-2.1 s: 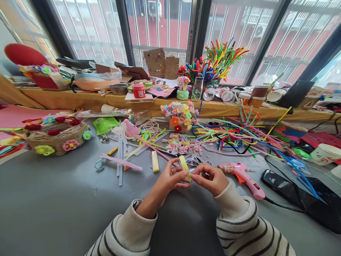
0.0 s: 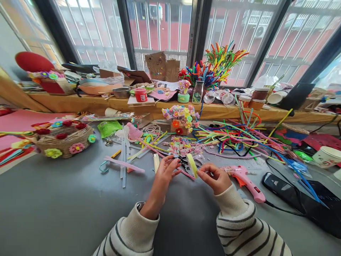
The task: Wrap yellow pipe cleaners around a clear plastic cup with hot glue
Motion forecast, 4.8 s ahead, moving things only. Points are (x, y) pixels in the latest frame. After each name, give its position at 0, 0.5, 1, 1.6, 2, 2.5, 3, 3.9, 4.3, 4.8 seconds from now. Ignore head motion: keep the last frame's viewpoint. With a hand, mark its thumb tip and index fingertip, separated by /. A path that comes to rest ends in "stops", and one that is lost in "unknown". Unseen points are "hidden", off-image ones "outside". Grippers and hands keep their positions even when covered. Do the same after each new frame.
left hand: (177, 159)/(174, 157) (170, 150)/(165, 145) (188, 160)/(188, 155) (192, 167)/(186, 157) (193, 168)/(185, 157) (192, 168)/(184, 156) (192, 167)/(184, 157) (191, 166)/(183, 155) (194, 173)/(181, 150) (196, 182)/(190, 154)
right hand: (198, 172)/(200, 176) (194, 175)/(197, 177) (197, 172)/(199, 175) (196, 173)/(197, 176) (195, 173)/(197, 176) (196, 173)/(197, 175) (195, 174)/(194, 173) (194, 178)/(193, 177) (203, 170)/(198, 168) (208, 166)/(200, 172)

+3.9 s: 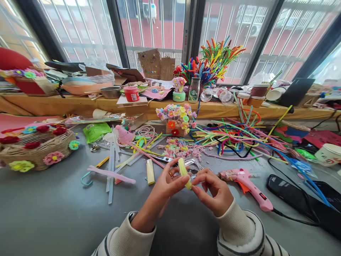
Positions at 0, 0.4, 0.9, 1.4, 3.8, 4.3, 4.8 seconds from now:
clear plastic cup with yellow band: (188, 173) (188, 170) (192, 174) (189, 172) (185, 136) (209, 123) (207, 122)
left hand: (189, 175)/(180, 160) (192, 183)/(177, 155) (195, 194)/(187, 160) (194, 186)/(182, 160) (174, 135)/(186, 137) (206, 121)/(207, 120) (203, 121)/(204, 120)
right hand: (193, 188)/(191, 187) (203, 178)/(197, 176) (208, 175)/(200, 181) (206, 171)/(196, 170) (202, 132)/(202, 130) (205, 131)/(206, 127) (207, 133)/(207, 131)

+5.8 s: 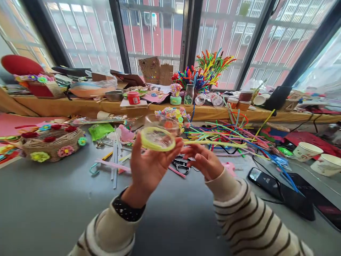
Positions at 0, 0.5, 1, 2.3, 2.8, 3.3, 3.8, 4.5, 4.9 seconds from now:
clear plastic cup with yellow band: (159, 134) (171, 149) (182, 157) stops
yellow pipe cleaner: (214, 143) (228, 158) (226, 191) (225, 192) (223, 191) (226, 190) stops
left hand: (138, 132)/(167, 131) (160, 148)/(181, 148) (172, 153)/(184, 151) (180, 160)/(181, 153) (182, 163)/(180, 153) (182, 164)/(181, 152) stops
right hand: (192, 154)/(185, 142) (201, 151)/(200, 153) (193, 162)/(195, 148) (188, 166)/(190, 158) (186, 168)/(188, 159) (187, 171)/(187, 160) stops

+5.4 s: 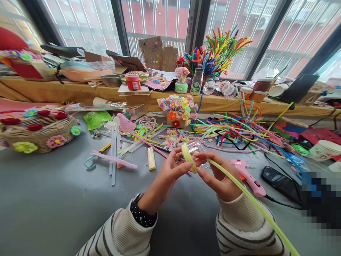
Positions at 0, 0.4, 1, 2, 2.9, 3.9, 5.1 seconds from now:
clear plastic cup with yellow band: (193, 155) (193, 156) (187, 149) (179, 145) (184, 148) (184, 149) (185, 152)
yellow pipe cleaner: (254, 201) (254, 201) (262, 200) (265, 189) (246, 171) (234, 168) (211, 162)
left hand: (192, 162)/(189, 148) (193, 163)/(190, 148) (177, 151)/(186, 149) (170, 148)/(180, 138) (181, 155)/(180, 141) (190, 159)/(181, 142) (181, 159)/(188, 147)
right hand: (198, 170)/(197, 158) (199, 169)/(197, 157) (220, 154)/(220, 145) (228, 149)/(223, 146) (208, 157)/(207, 159) (201, 159)/(200, 165) (207, 159)/(205, 163)

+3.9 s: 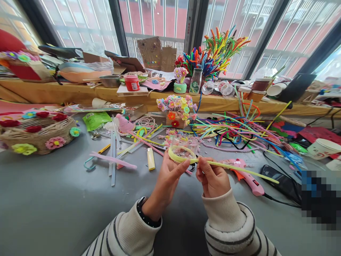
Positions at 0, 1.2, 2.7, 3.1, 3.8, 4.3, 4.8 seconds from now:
clear plastic cup with yellow band: (183, 149) (184, 152) (178, 172) (181, 173) (181, 175) (186, 193) (200, 203)
yellow pipe cleaner: (232, 167) (209, 162) (204, 177) (207, 177) (204, 177) (205, 181) (206, 173)
left hand: (189, 159)/(179, 143) (180, 159)/(187, 147) (157, 160)/(197, 174) (157, 164)/(200, 176) (166, 157)/(201, 178) (165, 175)/(207, 189) (180, 194)/(199, 178)
right hand: (200, 159)/(199, 165) (206, 159)/(204, 163) (208, 167)/(205, 168) (212, 164)/(209, 166) (209, 170)/(204, 167) (204, 176)/(199, 171) (203, 167)/(199, 170)

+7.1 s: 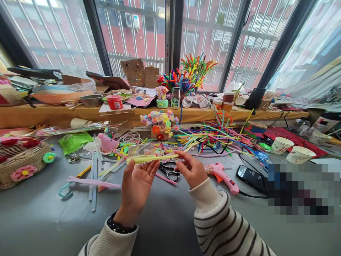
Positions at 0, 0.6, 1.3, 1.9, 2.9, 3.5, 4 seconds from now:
clear plastic cup with yellow band: (142, 154) (144, 155) (142, 157) (143, 158) (153, 161) stops
yellow pipe cleaner: (157, 159) (149, 159) (146, 161) (147, 163) (156, 167) stops
left hand: (134, 159)/(145, 155) (141, 160)/(146, 159) (145, 162)/(144, 163) (147, 163)/(147, 162) (154, 164)/(154, 164) (154, 164)/(154, 162) (154, 164)/(154, 160)
right hand: (178, 163)/(174, 152) (187, 168)/(182, 168) (246, 162)/(246, 161) (166, 207)/(155, 210) (220, 160)/(219, 161) (230, 156)/(253, 144) (215, 172)/(229, 175)

